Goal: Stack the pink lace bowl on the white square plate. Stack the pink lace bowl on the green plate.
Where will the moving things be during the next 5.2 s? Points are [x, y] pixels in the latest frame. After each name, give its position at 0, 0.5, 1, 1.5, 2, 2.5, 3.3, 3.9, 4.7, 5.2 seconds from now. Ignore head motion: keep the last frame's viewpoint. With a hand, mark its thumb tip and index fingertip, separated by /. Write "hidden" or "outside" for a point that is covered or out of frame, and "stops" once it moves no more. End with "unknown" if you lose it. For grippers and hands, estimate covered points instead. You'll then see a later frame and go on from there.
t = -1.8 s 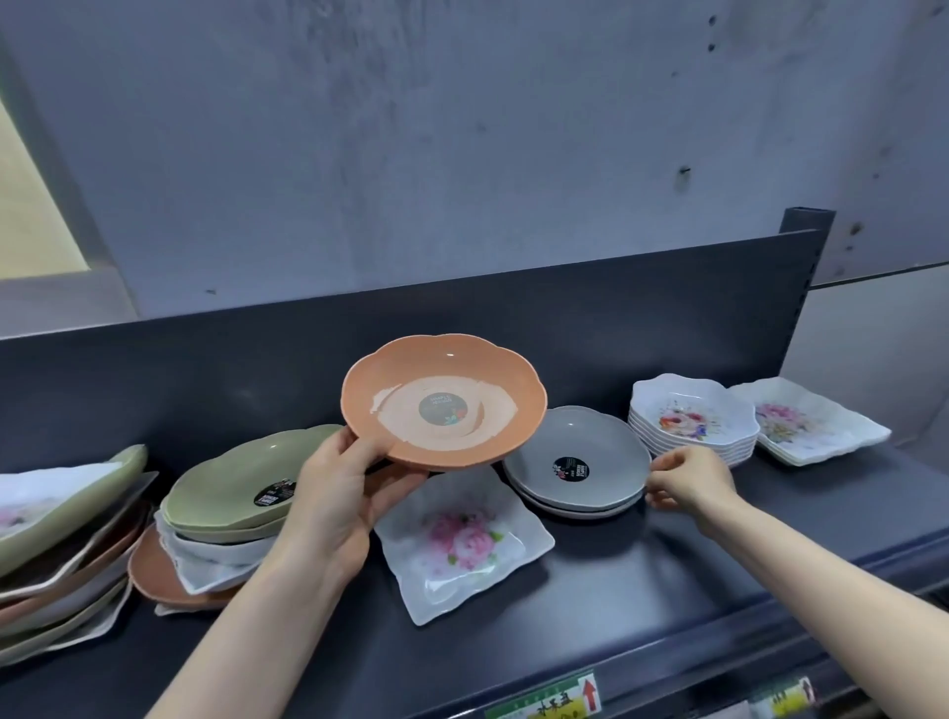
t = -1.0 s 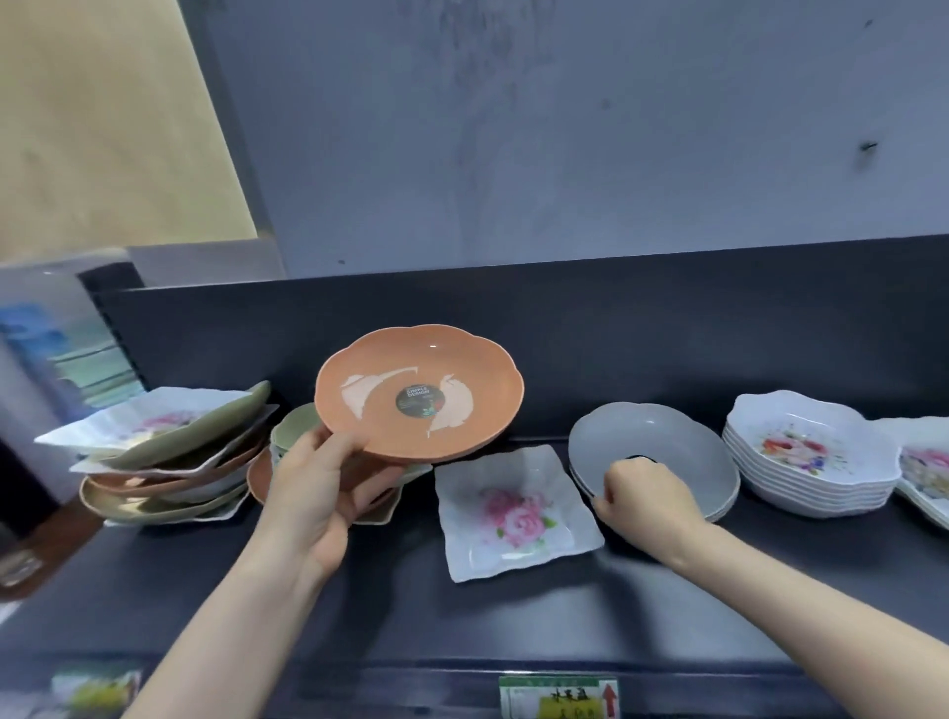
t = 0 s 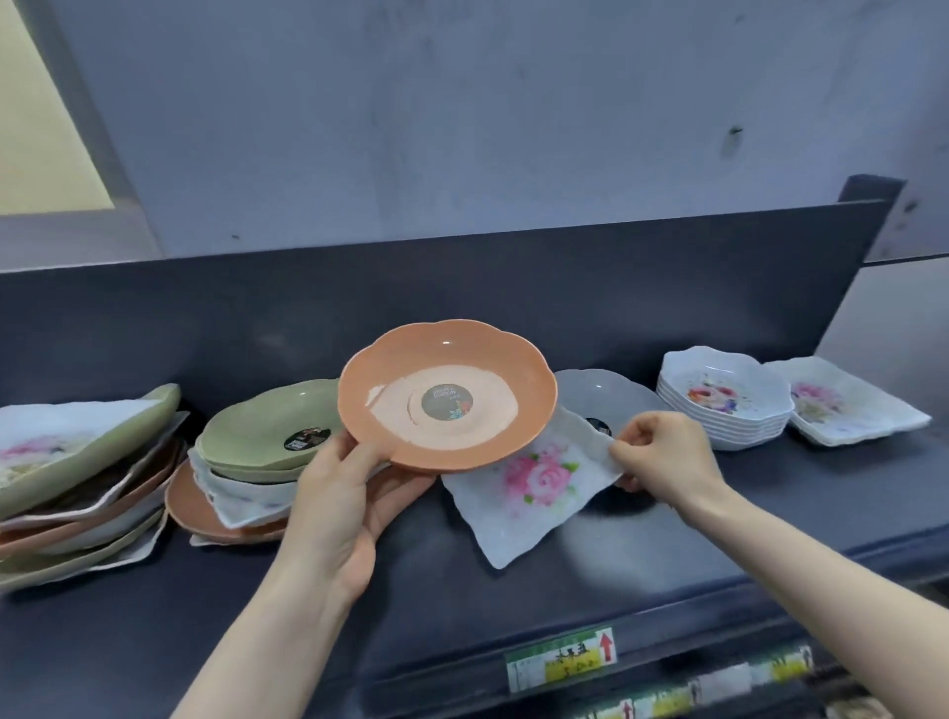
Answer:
orange scalloped plate: [446, 394] [625, 367] [805, 347] [752, 318] [775, 328] [810, 366] [628, 572] [256, 581] [4, 395] [93, 367]
white square plate with pink roses: [534, 480] [726, 415] [899, 390] [854, 382] [814, 404] [824, 401] stops
pair of green scalloped plates: [274, 431] [274, 431] [274, 431] [274, 431] [274, 431] [274, 431] [274, 431] [274, 431] [274, 431] [319, 426]
left hand: [400, 435]/[404, 407] [583, 407]/[584, 384] [775, 385]/[770, 365] [734, 352]/[719, 340] [757, 360]/[749, 344] [812, 406]/[792, 384] [637, 684]/[609, 648] outside/[144, 667] outside outside/[6, 403]
right hand: [624, 454]/[619, 460] [826, 436]/[823, 439] outside outside [914, 409]/[925, 412] [852, 348]/[855, 355] [679, 513]/[682, 536] [403, 513]/[376, 532] [301, 371]/[283, 368] [387, 414]/[384, 415]

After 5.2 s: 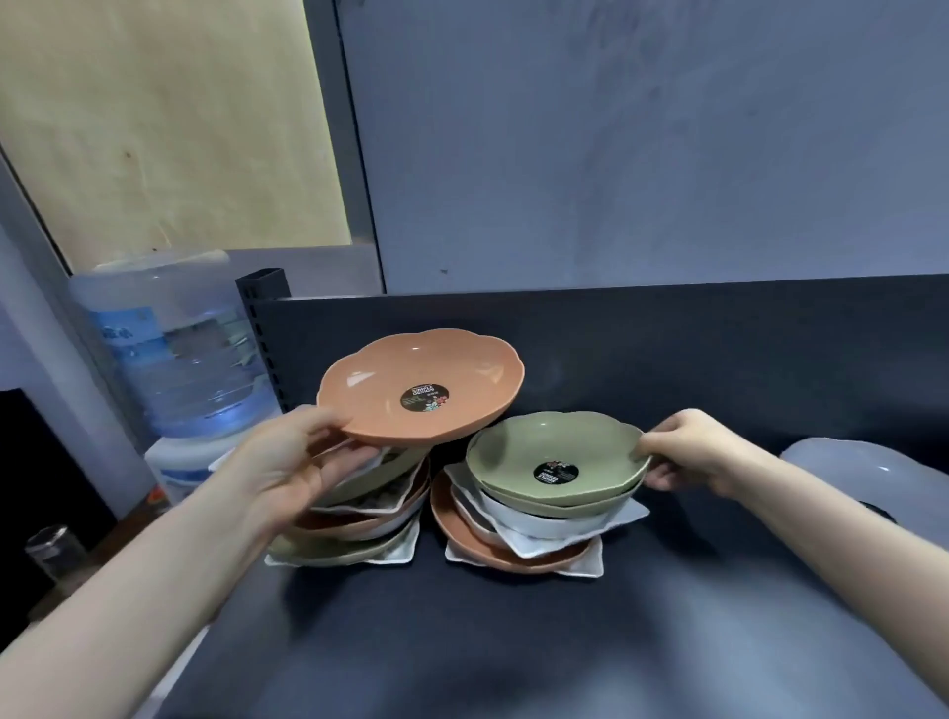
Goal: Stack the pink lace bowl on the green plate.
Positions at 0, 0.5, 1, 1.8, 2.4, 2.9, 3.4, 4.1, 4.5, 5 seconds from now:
orange scalloped plate: [421, 387] [536, 387] [572, 402] [437, 370] [227, 386] [250, 402] [318, 402] [529, 400] [541, 409] [459, 395]
pair of green scalloped plates: [558, 463] [719, 461] [700, 524] [680, 570] stops
green scalloped plate: [378, 470] [378, 470] [378, 470] [378, 470] [370, 458] [453, 399] [537, 378] [748, 510] [708, 519] [667, 545]
left hand: [356, 422]/[361, 409] [468, 409]/[477, 398] [503, 423]/[515, 418] [372, 401]/[382, 394] [151, 434]/[158, 425] [182, 441]/[182, 422] [258, 437]/[257, 430] [465, 422]/[475, 415] [478, 429]/[489, 420] [397, 420]/[404, 412]
right hand: [643, 463]/[641, 464] [808, 519]/[806, 514] [772, 575]/[775, 582] [614, 468]/[599, 470] [432, 427]/[437, 437] [504, 322]/[508, 335] [638, 334]/[632, 344] [841, 518]/[824, 509] [786, 554]/[785, 561] [701, 495]/[698, 480]

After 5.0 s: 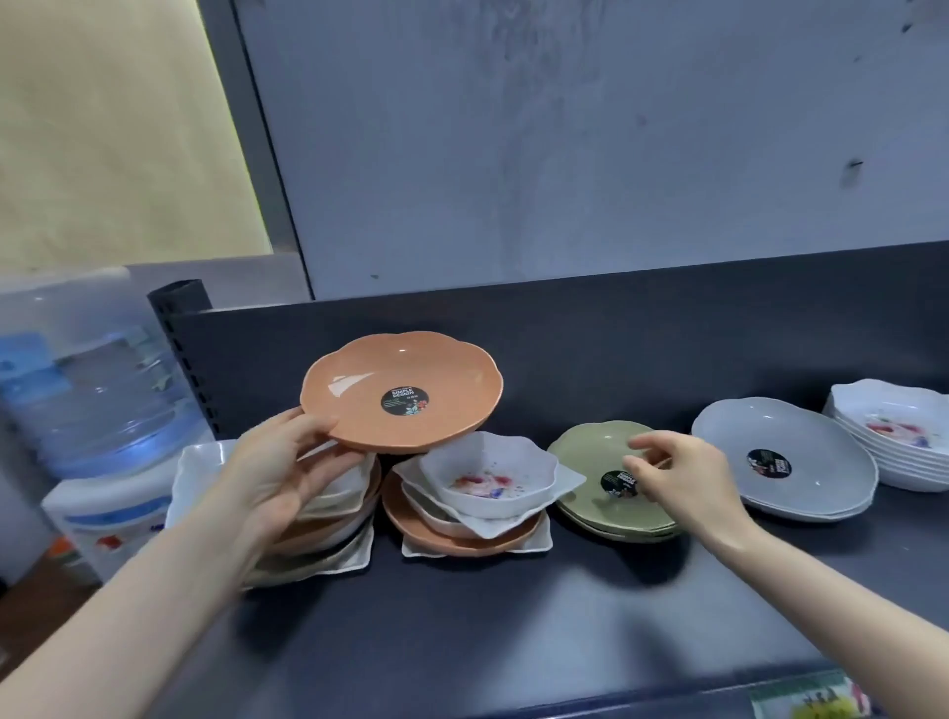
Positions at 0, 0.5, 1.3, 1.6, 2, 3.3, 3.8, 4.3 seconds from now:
orange scalloped plate: [402, 391] [259, 418] [332, 406] [392, 405] [462, 409] [515, 410] [670, 393] [782, 394]
white scalloped floral bowl: [488, 476] [491, 474] [561, 428] [632, 440] [686, 470] [675, 449] [890, 406] [905, 412]
white square plate with mixed flowers: [489, 522] [495, 519] [535, 463] [596, 474] [647, 509] [636, 493] stops
left hand: [341, 422]/[347, 413] [184, 453]/[184, 449] [260, 440]/[267, 422] [328, 429]/[337, 411] [403, 427]/[411, 409] [457, 434]/[464, 420] [614, 415]/[623, 407] [737, 420]/[745, 411]
right hand: [627, 460]/[624, 447] [551, 464]/[548, 465] [618, 458]/[614, 455] [693, 484]/[699, 481] [776, 517]/[779, 511] [785, 443]/[783, 454] outside outside

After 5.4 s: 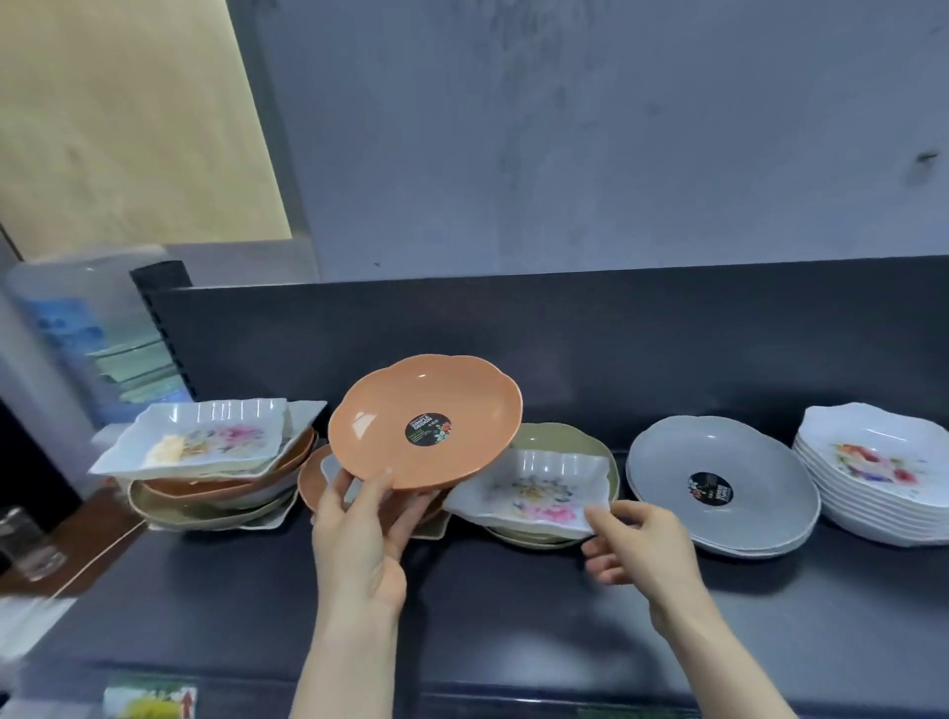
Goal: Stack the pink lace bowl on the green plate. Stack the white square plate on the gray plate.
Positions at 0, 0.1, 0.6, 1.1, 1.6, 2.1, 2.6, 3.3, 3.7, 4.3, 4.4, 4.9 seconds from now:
orange scalloped plate: [426, 421] [416, 422] [457, 414] [654, 393] [811, 404] [810, 417] [797, 434] [434, 548] [280, 590] [231, 465] [233, 460] [289, 439]
white square plate with mixed flowers: [534, 494] [530, 495] [592, 480] [919, 453] outside outside outside stops
white scalloped floral bowl: [335, 470] [335, 470] [335, 470] [335, 470] [335, 470] [335, 470] [335, 470] [335, 470] [335, 470] [395, 473] [395, 475] [434, 444]
left hand: [394, 464]/[375, 440] [378, 464]/[360, 440] [422, 462]/[406, 438] [669, 441]/[635, 416] [886, 452]/[820, 427] [898, 459]/[838, 433] [882, 483]/[819, 454] [414, 662]/[375, 624] [207, 714]/[180, 680] [158, 530]/[133, 510] [165, 523]/[140, 504] [212, 485]/[211, 476]
right hand: [592, 520]/[591, 532] [596, 526]/[587, 531] [677, 532]/[653, 507] outside outside outside outside [704, 626]/[679, 597] [527, 685]/[509, 660] [459, 457]/[450, 449] [447, 456]/[451, 456] [481, 410]/[478, 414]

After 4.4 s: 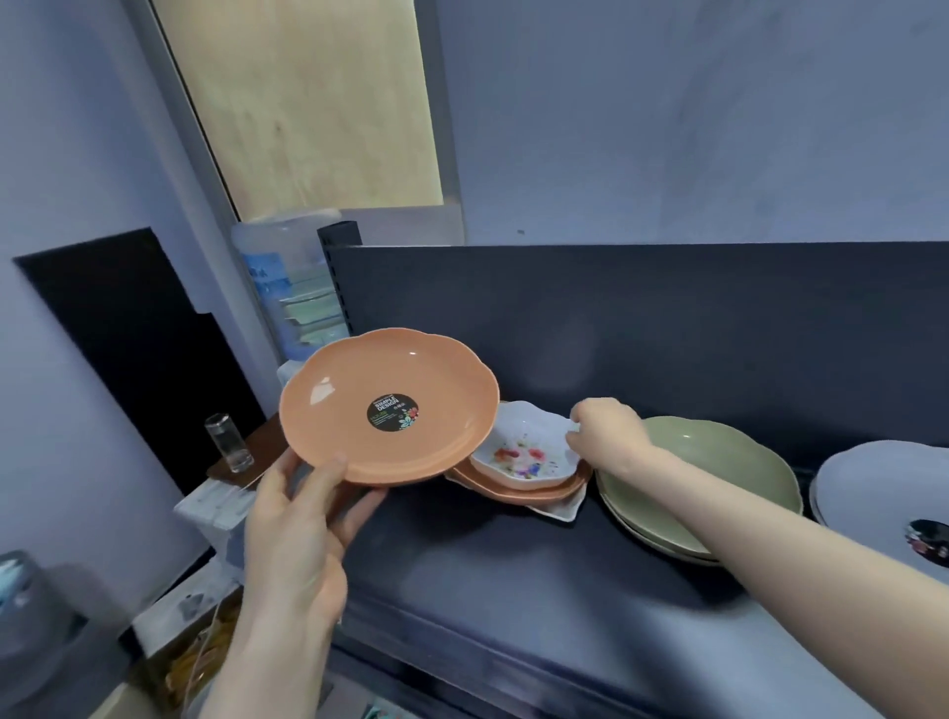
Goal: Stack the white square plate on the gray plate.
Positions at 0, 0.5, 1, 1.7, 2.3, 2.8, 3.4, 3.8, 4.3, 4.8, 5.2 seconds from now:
orange scalloped plate: [390, 406] [437, 394] [508, 437] [514, 442] [514, 442] [514, 442] [514, 442] [514, 442] [514, 442] [515, 446] [513, 397]
white scalloped floral bowl: [526, 446] [573, 423] [698, 380] [724, 457] outside outside outside outside stops
orange scalloped plate: [522, 491] [522, 491] [522, 491] [522, 491] [522, 491] [522, 491] [522, 491] [522, 491] [522, 491] [512, 491] [505, 455]
left hand: [339, 452]/[320, 431] [375, 426]/[373, 417] [476, 451]/[473, 446] [532, 458]/[542, 439] [832, 540]/[845, 522] outside outside [826, 538]/[836, 519] [499, 487]/[498, 464] [471, 462]/[465, 456] [455, 432]/[459, 410]
right hand: [585, 437]/[588, 438] [632, 394]/[627, 398] [790, 365]/[775, 366] [851, 462]/[827, 457] outside outside outside outside [679, 522]/[655, 501] [600, 532]/[585, 510] [587, 534]/[586, 538]

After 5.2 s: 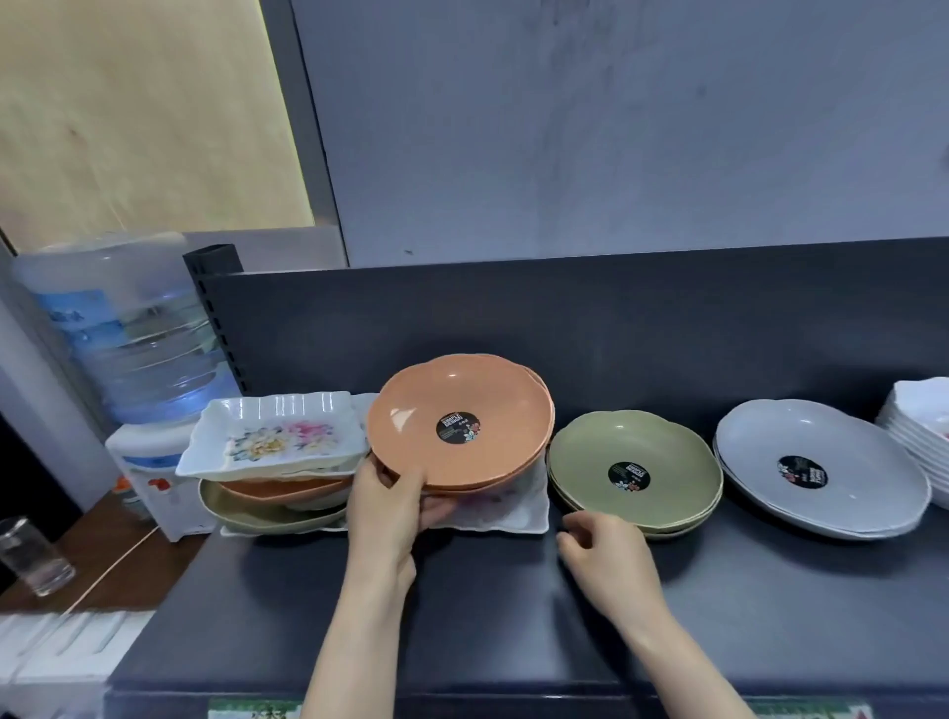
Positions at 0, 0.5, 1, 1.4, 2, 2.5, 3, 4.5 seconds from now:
orange scalloped plate: [460, 420] [432, 410] [444, 421] [463, 472] stops
orange scalloped plate: [469, 482] [442, 477] [455, 489] [472, 529] stops
white square plate with pink roses: [489, 507] [458, 507] [619, 442] [679, 408] [659, 447] [801, 512] outside outside
left hand: [419, 470]/[415, 444] [394, 461]/[378, 429] [411, 467]/[398, 443] [436, 514]/[406, 492] [462, 515]/[406, 492] [676, 494]/[684, 470] outside/[941, 461] [847, 490]/[828, 467]
right hand: [566, 541]/[564, 545] [536, 527]/[529, 543] [713, 455]/[703, 445] [787, 464]/[785, 452] [772, 490]/[776, 485] outside outside outside

